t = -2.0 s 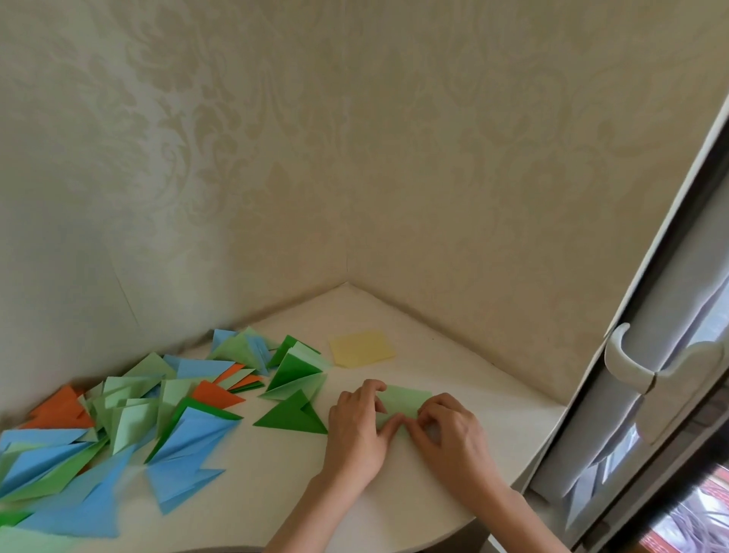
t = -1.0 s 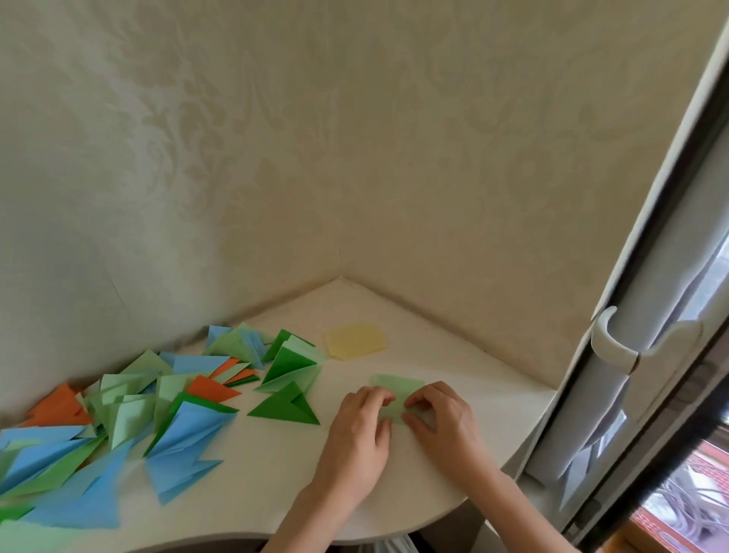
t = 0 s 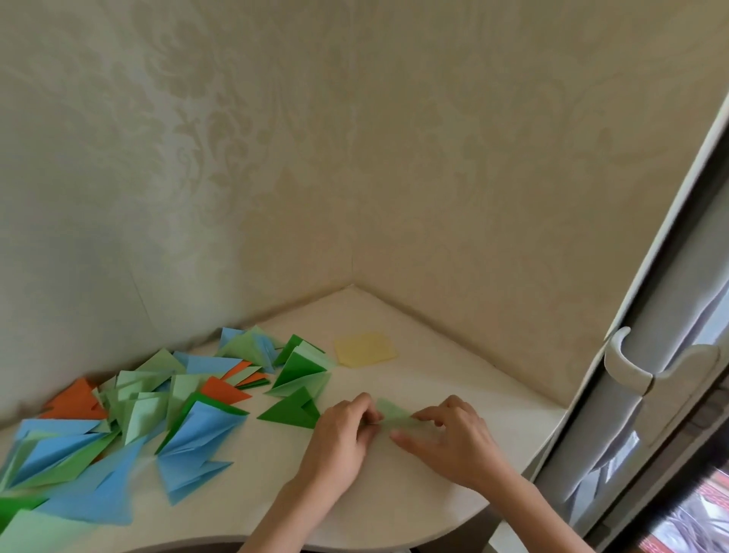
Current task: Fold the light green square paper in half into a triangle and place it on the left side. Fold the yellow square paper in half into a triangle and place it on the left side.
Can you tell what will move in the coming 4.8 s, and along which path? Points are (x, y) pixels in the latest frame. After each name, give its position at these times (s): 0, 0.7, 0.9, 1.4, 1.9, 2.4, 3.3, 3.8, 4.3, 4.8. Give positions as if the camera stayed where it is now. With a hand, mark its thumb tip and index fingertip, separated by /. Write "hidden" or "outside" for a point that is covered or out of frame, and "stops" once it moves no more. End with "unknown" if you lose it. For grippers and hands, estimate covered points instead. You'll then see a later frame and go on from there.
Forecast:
light green square paper: (393, 420) (390, 412) (389, 411) (390, 407) (390, 407) (317, 428) (300, 407) (289, 404) stops
yellow square paper: (364, 350) (364, 350) (364, 350) (364, 350) (364, 350) (364, 350) (374, 357) (401, 391) (404, 389) (406, 398)
left hand: (376, 422)/(377, 423) (379, 411)/(377, 390) (365, 411)/(375, 393) (390, 409)/(382, 389) (385, 404)/(373, 382) (302, 422)/(299, 420) (285, 405)/(282, 404) (382, 414)/(389, 391) (393, 417)/(397, 396) (393, 414)/(395, 396)
right hand: (393, 426)/(406, 420) (400, 406)/(414, 402) (405, 405)/(413, 403) (397, 409)/(409, 404) (403, 410)/(412, 403) (415, 397)/(407, 387) (362, 369)/(363, 376) (396, 405)/(400, 411) (396, 414)/(399, 414) (401, 417)/(403, 397)

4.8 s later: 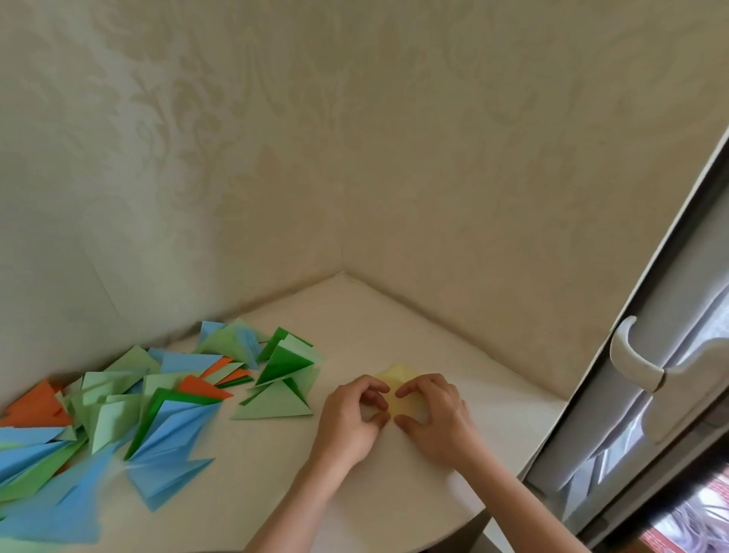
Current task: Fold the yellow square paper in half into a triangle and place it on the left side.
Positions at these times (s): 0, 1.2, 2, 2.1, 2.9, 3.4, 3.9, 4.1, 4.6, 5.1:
yellow square paper: (399, 393) (389, 411) (383, 404) (383, 404) (388, 402) (376, 420) (368, 419) (368, 411) (369, 399) (365, 393)
left hand: (385, 411)/(387, 392) (365, 423)/(365, 422) (384, 418)/(363, 411) (384, 419)/(360, 405) (372, 423)/(385, 412) (387, 435)/(370, 395) (373, 443)/(361, 393) (373, 436)/(362, 397) (370, 447)/(362, 405) (359, 395)/(351, 375)
right hand: (394, 414)/(396, 393) (398, 440)/(403, 439) (384, 430)/(408, 439) (384, 427)/(407, 434) (397, 423)/(389, 418) (402, 433)/(384, 397) (381, 427)/(380, 395) (377, 421)/(380, 397) (385, 410)/(383, 407) (369, 392)/(388, 404)

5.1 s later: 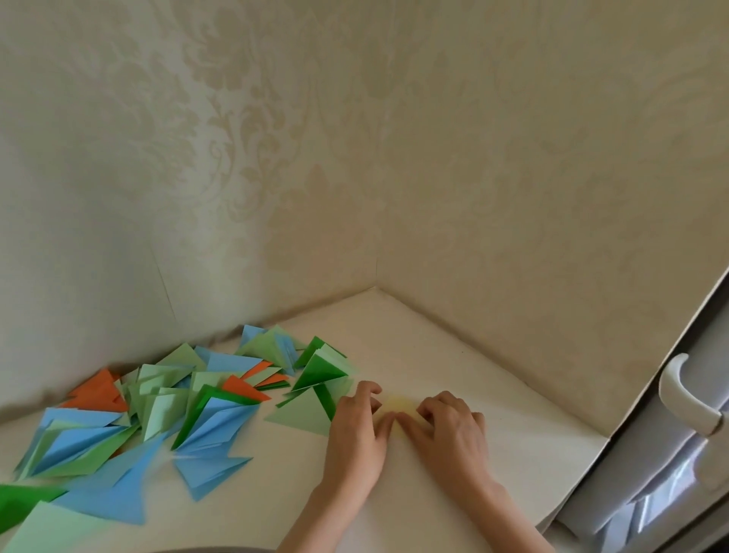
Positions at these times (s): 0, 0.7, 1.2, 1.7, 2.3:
yellow square paper: (398, 409) (395, 419) (400, 416) (406, 413) (296, 424)
left hand: (392, 410)/(385, 390) (352, 423)/(376, 409) (379, 418)/(378, 398) (394, 410)/(387, 400) (278, 422)/(277, 412)
right hand: (402, 409)/(420, 422) (414, 417)/(424, 420) (407, 425)/(416, 404) (425, 412)/(425, 414) (318, 416)/(326, 426)

